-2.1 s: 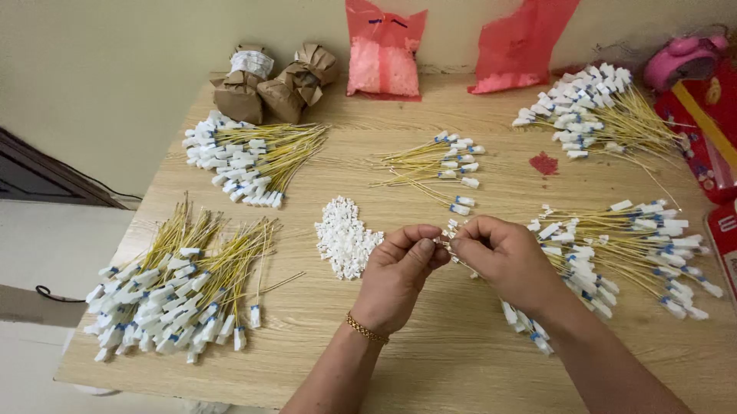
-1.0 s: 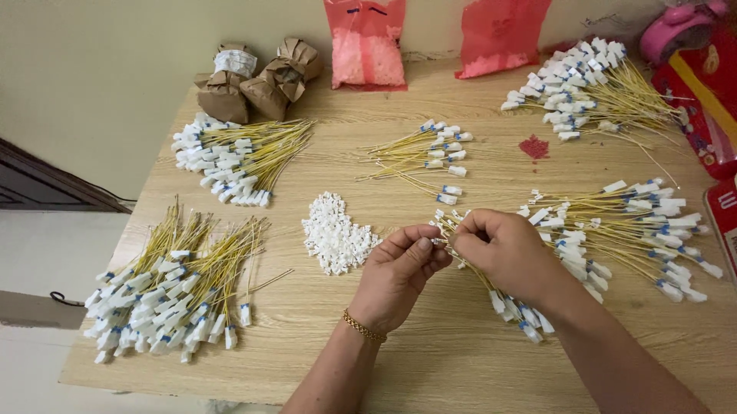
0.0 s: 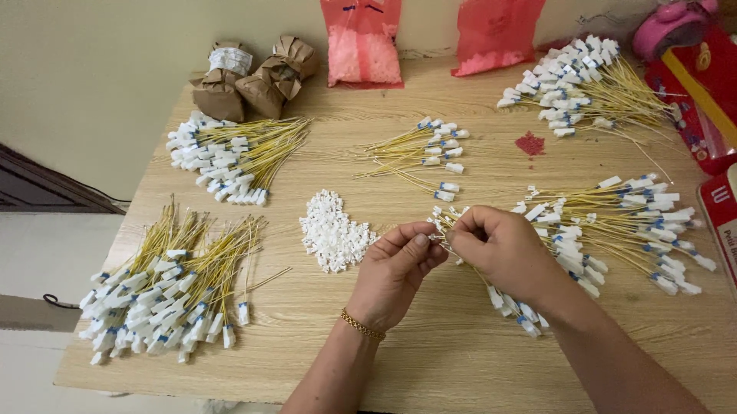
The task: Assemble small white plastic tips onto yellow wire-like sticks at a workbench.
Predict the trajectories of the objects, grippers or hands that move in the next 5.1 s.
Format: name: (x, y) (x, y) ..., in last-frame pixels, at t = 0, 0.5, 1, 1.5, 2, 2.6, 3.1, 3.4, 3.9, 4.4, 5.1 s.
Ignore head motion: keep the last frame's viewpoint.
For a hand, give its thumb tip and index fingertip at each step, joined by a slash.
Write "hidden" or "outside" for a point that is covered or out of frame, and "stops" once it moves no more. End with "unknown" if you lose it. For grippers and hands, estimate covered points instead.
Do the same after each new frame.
yellow wire with white and blue connector: (420, 186) (420, 186) (420, 186) (420, 186) (417, 183) (422, 194) (417, 213) (431, 236) (430, 241) (424, 251) (452, 256)
small white plastic tip: (434, 238) (437, 239) (439, 241) (452, 243) hidden hidden hidden hidden hidden hidden hidden
left hand: (422, 237)/(430, 227) (426, 238)/(432, 227) (429, 240)/(435, 230) (446, 248)/(450, 234) (394, 246)/(396, 226) (428, 203)/(418, 167) (377, 224)/(383, 225) (398, 239)/(400, 234) (395, 236)/(400, 227) (383, 243)/(387, 245) (382, 235)/(375, 231)
right hand: (452, 242)/(455, 247) (454, 245)/(459, 247) (453, 246)/(459, 248) (462, 248)/(465, 252) (442, 176)/(449, 185) (459, 191)/(453, 180) (455, 216)/(451, 193) (415, 239)/(412, 238) (422, 236)/(416, 238) (410, 250)/(407, 248) (426, 240)/(424, 243)

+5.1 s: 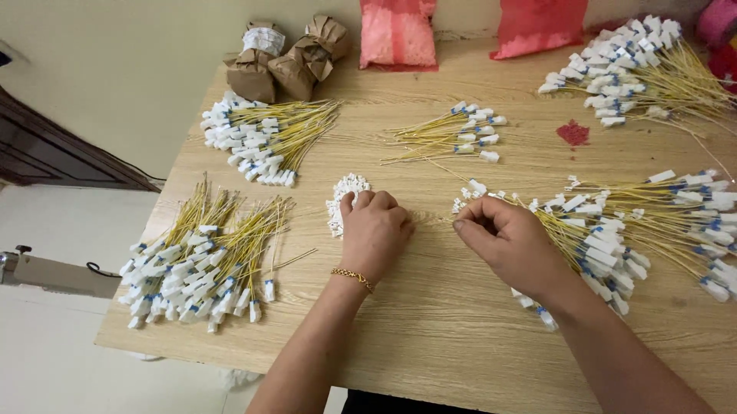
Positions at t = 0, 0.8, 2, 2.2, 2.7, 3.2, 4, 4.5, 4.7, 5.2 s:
yellow wire with white and blue connector: (454, 174) (454, 174) (454, 174) (454, 174) (454, 174) (454, 174) (453, 240) (443, 237) (455, 251) (458, 249)
small white plastic tip: hidden (431, 229) (446, 232) (448, 231) (453, 236) hidden hidden hidden hidden hidden
left hand: (412, 225)/(406, 221) (419, 232)/(426, 219) (434, 231)/(442, 222) (439, 230)/(448, 220) (445, 234)/(453, 227) (455, 246)/(463, 226) (458, 247)/(459, 240) (420, 250)/(419, 247) (420, 251)/(425, 246) (408, 245)/(411, 244)
right hand: (460, 231)/(458, 233) (456, 242)/(459, 246) (462, 241)/(468, 247) (467, 239)/(468, 246) (460, 245)/(468, 249) (487, 187)/(495, 192) (473, 248)/(471, 212) (469, 252)/(466, 230) (431, 256)/(424, 244) (441, 250)/(436, 249)

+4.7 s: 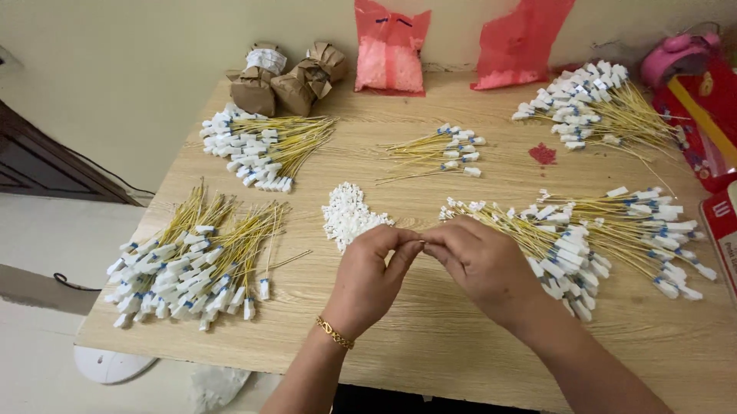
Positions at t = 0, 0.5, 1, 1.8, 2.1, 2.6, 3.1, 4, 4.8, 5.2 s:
yellow wire with white and blue connector: (449, 246) (452, 244) (434, 264) (470, 246) (477, 250) (473, 261) stops
left hand: (418, 246)/(422, 242) (407, 240)/(409, 239) (398, 264)/(401, 263) (384, 206)/(382, 209) (394, 206)/(392, 205) (410, 231)/(422, 235) (413, 232)/(428, 238) (415, 232)/(429, 238) (414, 230)/(425, 232) (423, 239)/(427, 233)
right hand: (428, 250)/(422, 239) (437, 245)/(432, 244) (417, 267)/(412, 266) (446, 236)/(441, 238) (451, 238)/(446, 239) (443, 252)/(445, 261) (443, 255)/(450, 262) (448, 250)/(446, 252) (448, 247)/(445, 251) (442, 247)/(442, 256)

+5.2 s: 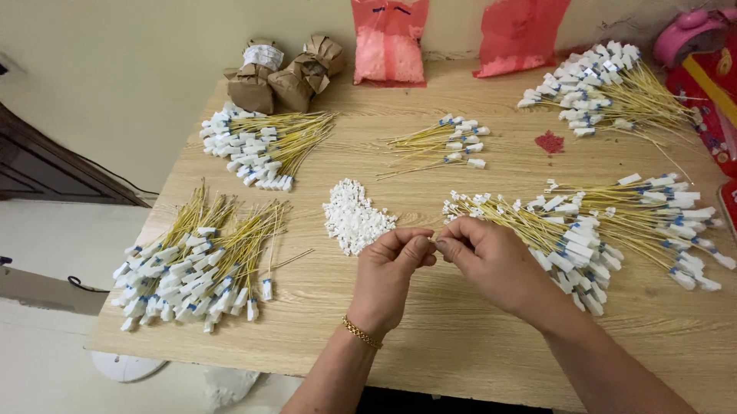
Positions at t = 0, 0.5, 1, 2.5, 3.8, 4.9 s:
yellow wire with white and blue connector: (439, 161) (439, 161) (439, 161) (439, 161) (452, 238) (461, 251)
left hand: (423, 238)/(428, 232) (424, 240)/(430, 233) (418, 235)/(425, 230) (432, 244)/(437, 236) (463, 249)/(463, 256) (411, 256)/(416, 247)
right hand: (443, 247)/(443, 256) (441, 246)/(440, 257) (451, 240)/(448, 244) (454, 251)/(461, 248) (498, 238)/(490, 216) (444, 253)/(436, 256)

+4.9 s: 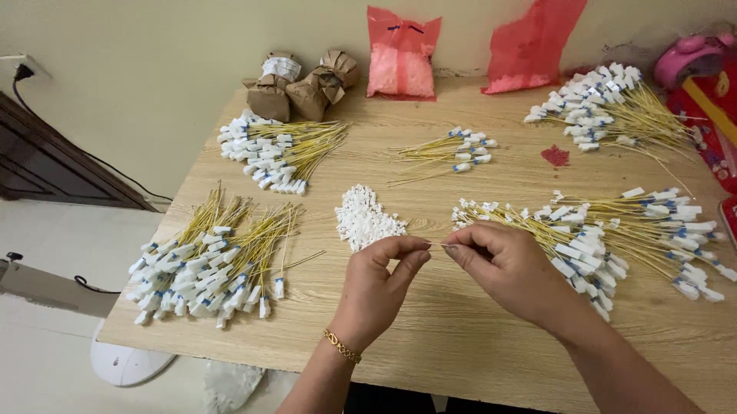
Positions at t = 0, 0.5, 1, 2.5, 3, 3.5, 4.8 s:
yellow wire with white and blue connector: (472, 250) (471, 255) (468, 260) (486, 250) (486, 250) (475, 267) (481, 271)
left hand: (423, 255)/(428, 246) (420, 254)/(427, 248) (421, 261)/(426, 256) (398, 215)/(392, 219) (414, 245)/(420, 242) (429, 264)/(431, 262) (424, 266)/(431, 258)
right hand: (455, 253)/(447, 256) (460, 258)/(450, 260) (453, 262)/(447, 264) (461, 246)/(458, 248) (458, 245)/(449, 246) (445, 262)/(441, 268) (455, 273)/(457, 281)

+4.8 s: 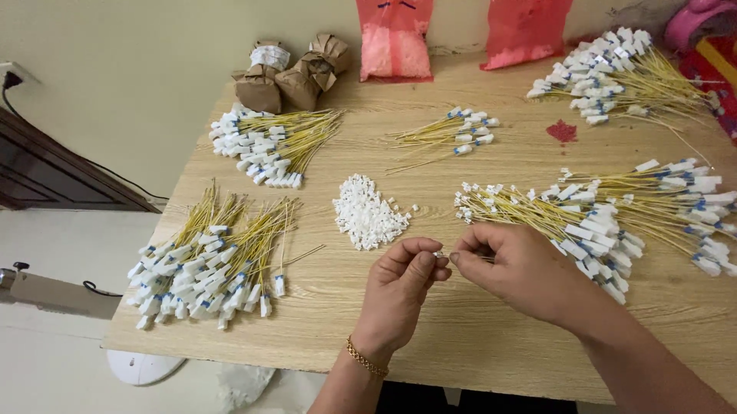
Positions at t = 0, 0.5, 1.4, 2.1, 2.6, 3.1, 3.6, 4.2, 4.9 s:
yellow wire with white and blue connector: (488, 260) (488, 258) (486, 259) (491, 260) (490, 259) (495, 264) (512, 271) (517, 278) (530, 279)
small white plastic tip: (439, 254) (440, 258) (439, 257) (443, 256) (444, 257) (444, 256) (454, 263) (460, 268) (477, 269)
left hand: (429, 257)/(435, 248) (428, 260)/(435, 251) (427, 261)/(434, 252) (433, 261)/(440, 254) (437, 263)/(442, 252) (433, 259)/(441, 250) (441, 266)/(452, 256) (446, 268)/(456, 261) (467, 271)/(476, 265)
right hand: (461, 263)/(463, 271) (462, 266)/(466, 271) (464, 268)/(468, 274) (465, 265)/(473, 275) (466, 260)/(468, 264) (471, 266)/(473, 274) (483, 273)/(485, 279) (491, 282)/(486, 284) (501, 277)/(501, 281)

